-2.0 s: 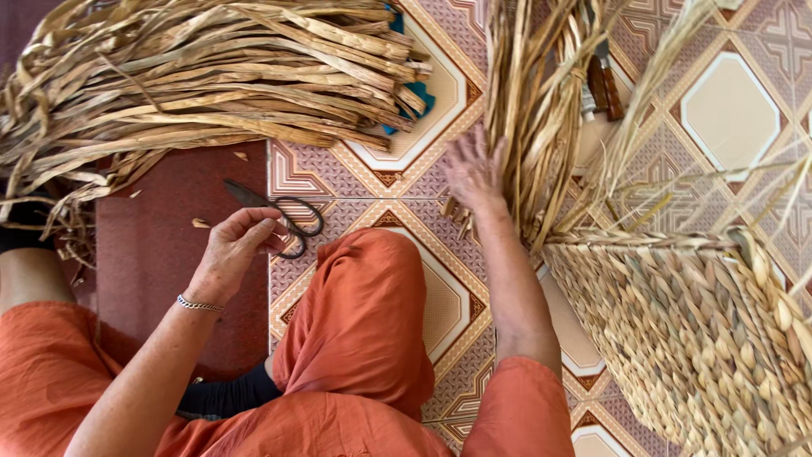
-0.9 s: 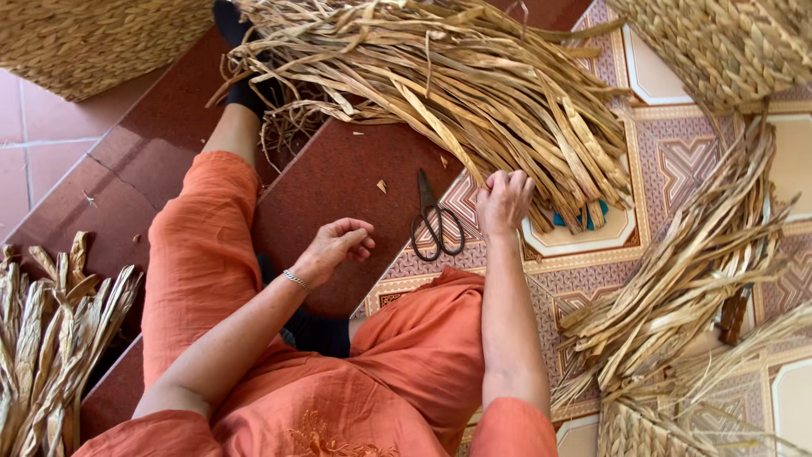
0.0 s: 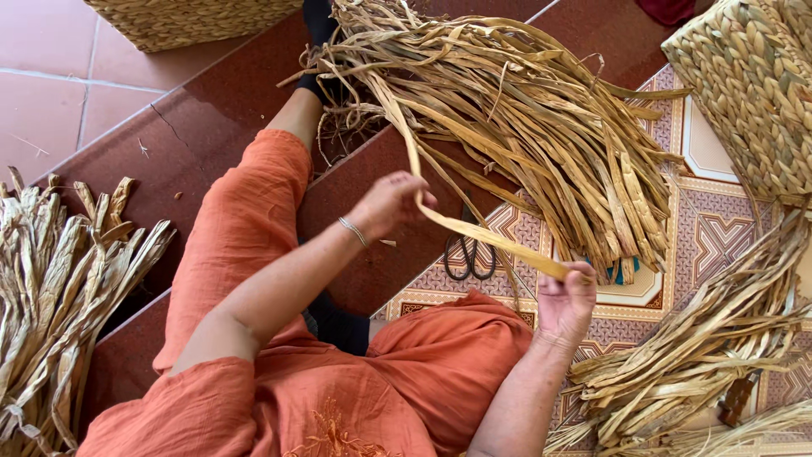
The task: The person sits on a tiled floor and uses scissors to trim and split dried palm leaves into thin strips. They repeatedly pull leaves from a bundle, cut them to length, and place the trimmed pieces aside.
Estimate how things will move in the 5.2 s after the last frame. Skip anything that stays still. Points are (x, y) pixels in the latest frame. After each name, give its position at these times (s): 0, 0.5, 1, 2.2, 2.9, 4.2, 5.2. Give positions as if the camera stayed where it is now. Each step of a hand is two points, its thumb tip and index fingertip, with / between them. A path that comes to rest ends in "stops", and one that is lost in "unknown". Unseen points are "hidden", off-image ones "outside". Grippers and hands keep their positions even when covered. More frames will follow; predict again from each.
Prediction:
black metal scissors: (468, 239) (468, 239) (468, 239) (468, 239) (468, 239) (464, 238) (373, 192)
dried palm leaf strip: (419, 193) (451, 199) (419, 247) (317, 311) (325, 291) (263, 291) (255, 298)
left hand: (420, 185)/(418, 190) (447, 169)/(446, 157) (414, 156)/(422, 174) (375, 245)/(369, 243) (338, 282)/(335, 279) (328, 195)/(326, 185) (345, 170)/(336, 157)
right hand: (574, 270)/(574, 265) (630, 323)/(628, 318) (663, 381)/(654, 368) (371, 177)/(367, 170) (417, 120)/(416, 123) (458, 253)/(470, 241) (362, 187)/(369, 186)

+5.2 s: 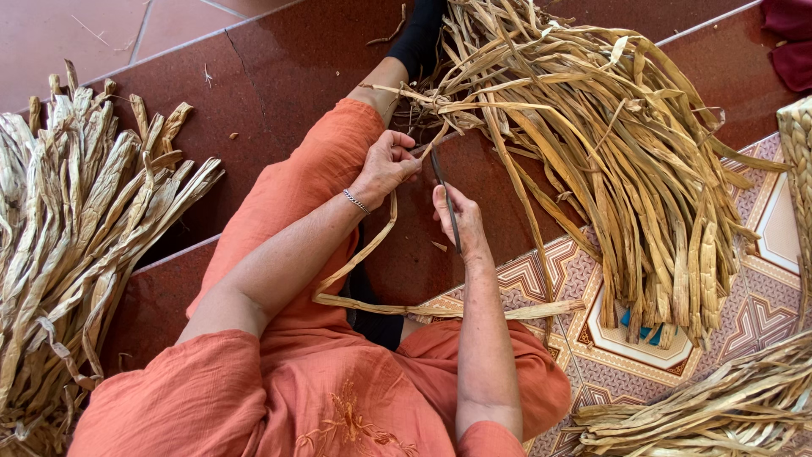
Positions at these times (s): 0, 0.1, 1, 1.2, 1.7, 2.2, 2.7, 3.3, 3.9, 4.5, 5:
black metal scissors: (445, 197) (440, 194) (570, 270) (610, 318) (639, 357) (589, 295) (546, 279) (513, 280) (500, 274) (505, 271) (533, 249)
dried palm leaf strip: (318, 292) (318, 291) (347, 245) (347, 245) (344, 249) (374, 287) (373, 292) (383, 298) (381, 300) (383, 302) (355, 293)
left hand: (419, 162)/(413, 145) (420, 164)/(411, 146) (284, 39)/(280, 25) (434, 234)/(439, 228) (512, 301)/(517, 292) (503, 306)/(511, 278) (505, 229)/(507, 224) (494, 218)/(496, 221) (485, 218)/(482, 223) (483, 226)/(480, 231) (475, 290)/(475, 280)
right hand: (437, 189)/(437, 185) (432, 185)/(432, 182) (556, 257)/(554, 259) (611, 301)/(597, 298) (645, 345)/(630, 329) (548, 270)/(560, 264) (524, 259)/(517, 237) (490, 263)/(493, 238) (474, 254)/(487, 244) (482, 249)/(484, 247) (519, 251)/(534, 238)

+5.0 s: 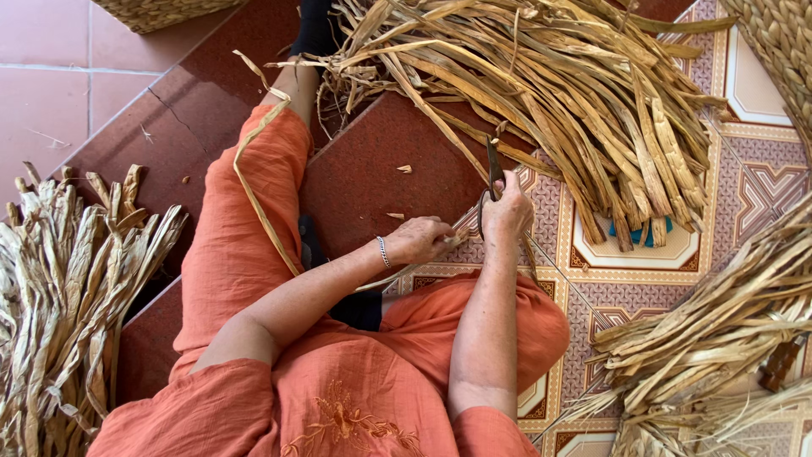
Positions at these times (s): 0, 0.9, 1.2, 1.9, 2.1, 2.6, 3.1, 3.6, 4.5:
black metal scissors: (492, 184) (527, 213) (499, 195) (416, 203) (432, 192) (425, 200) (437, 198) (425, 199) (591, 231)
dried palm leaf strip: (289, 264) (272, 243) stops
dried palm leaf strip: (463, 150) (415, 221) (421, 256) (420, 270) (393, 276) (395, 276) (405, 276) (407, 275) (395, 159)
left hand: (452, 244)/(453, 236) (415, 179)/(417, 177) (428, 219)/(428, 218) (395, 134)/(399, 141) (384, 158)/(396, 143) (393, 177)/(377, 135) (403, 180)/(409, 179) (400, 170)/(403, 175) (360, 156)/(371, 149)
right hand: (491, 195)/(500, 177) (518, 222)/(523, 206) (477, 196)/(487, 187) (400, 215)/(405, 200) (415, 188)/(417, 186) (412, 195)/(416, 189) (422, 188)/(422, 185) (413, 194)/(419, 197) (639, 237)/(594, 206)

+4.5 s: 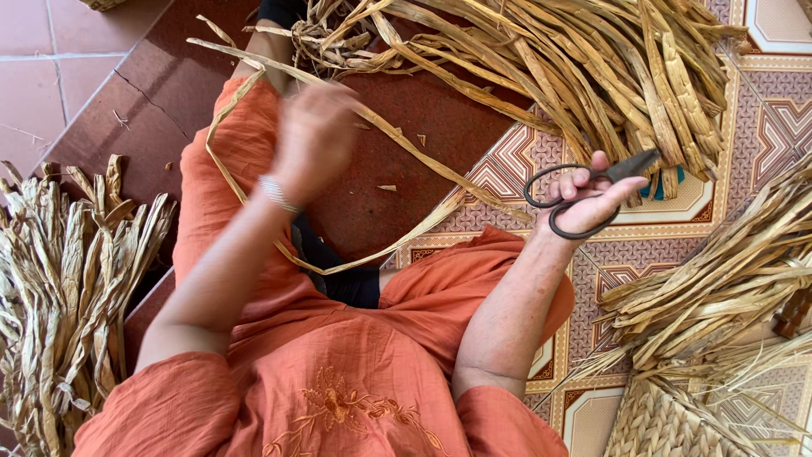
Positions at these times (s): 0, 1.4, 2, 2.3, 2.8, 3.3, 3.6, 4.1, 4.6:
black metal scissors: (594, 184) (468, 161) (450, 167) (449, 164) (514, 161) (592, 177) (593, 181) (568, 163) (659, 244)
dried palm leaf strip: (378, 123) (317, 184) (327, 185) (323, 184) (323, 204) (314, 186) stops
dried palm leaf strip: (476, 94) (476, 94) (476, 94) (476, 94) (476, 94) (490, 100) (459, 134) (452, 163) (469, 149)
left hand: (339, 122)/(350, 113) (444, 128)/(446, 117) (439, 121)/(440, 126) (438, 118)/(439, 126) (454, 193)/(454, 190) (452, 125)/(483, 88) (444, 139)/(440, 140) (442, 171)/(444, 162) (407, 114)/(406, 114)
right hand: (646, 187)/(596, 157) (453, 152)/(454, 149) (435, 156)/(454, 146) (434, 154)/(449, 152) (512, 143)/(500, 156) (626, 162)/(583, 154) (591, 153)/(578, 161) (551, 139)/(554, 136) (684, 226)/(677, 232)

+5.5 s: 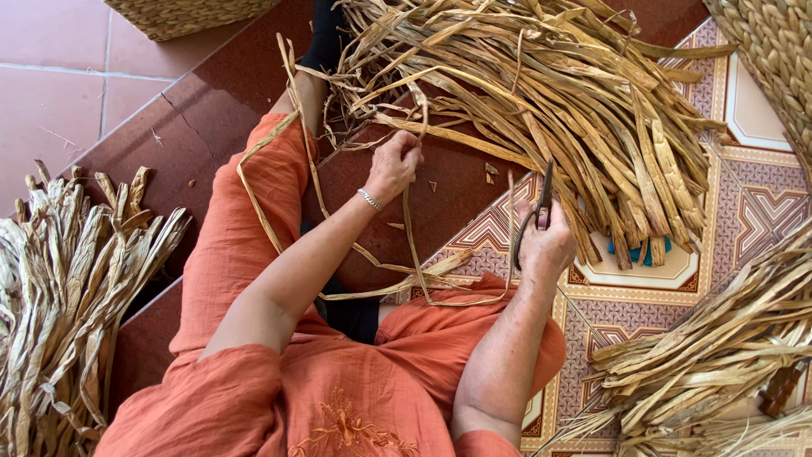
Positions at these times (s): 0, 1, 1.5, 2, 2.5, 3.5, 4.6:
black metal scissors: (540, 213) (446, 206) (539, 220) (520, 221) (475, 218) (472, 216) (502, 221)
dried palm leaf strip: (429, 300) (413, 286) (407, 284) (411, 289) (387, 312) (383, 308) (371, 325)
left hand: (419, 148)/(421, 146) (414, 177)/(416, 169) (354, 150)/(364, 132) (369, 131)/(371, 117) (444, 161)/(450, 154) (460, 181)/(457, 189) (454, 187)/(455, 197)
right hand: (520, 205)/(540, 210) (431, 203)/(442, 197) (516, 218)/(535, 215) (505, 231)/(522, 218) (446, 228)/(459, 212) (467, 211)/(460, 203) (515, 208)/(484, 214)

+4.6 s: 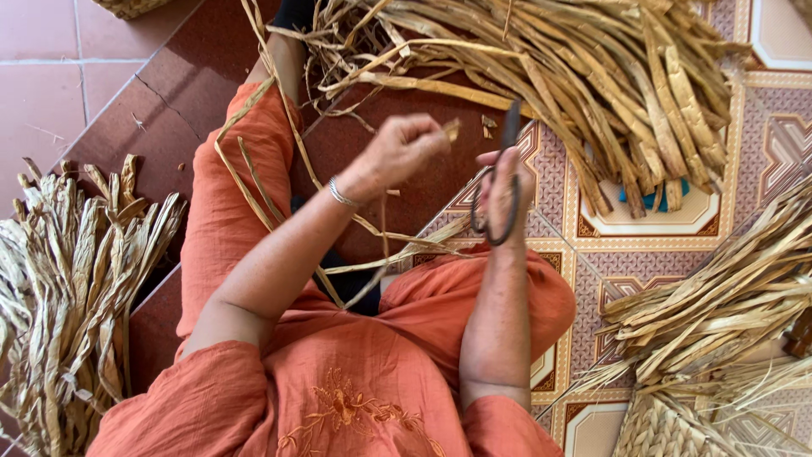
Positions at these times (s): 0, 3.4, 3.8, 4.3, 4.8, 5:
black metal scissors: (501, 171) (499, 168) (498, 168) (548, 170) (528, 171) (532, 174)
dried palm leaf strip: (362, 292) (349, 258) stops
dried palm leaf strip: (431, 86) (431, 86) (431, 86) (446, 88) (446, 113) (442, 146)
left hand: (445, 138)/(447, 150) outside outside (464, 112)/(482, 81) (467, 141)/(476, 107) (471, 156)/(461, 153)
right hand: (514, 156)/(481, 166) (478, 172)/(498, 166) (478, 172)/(498, 166) (528, 158)/(541, 164) (510, 166)/(522, 168) (517, 162)/(527, 166)

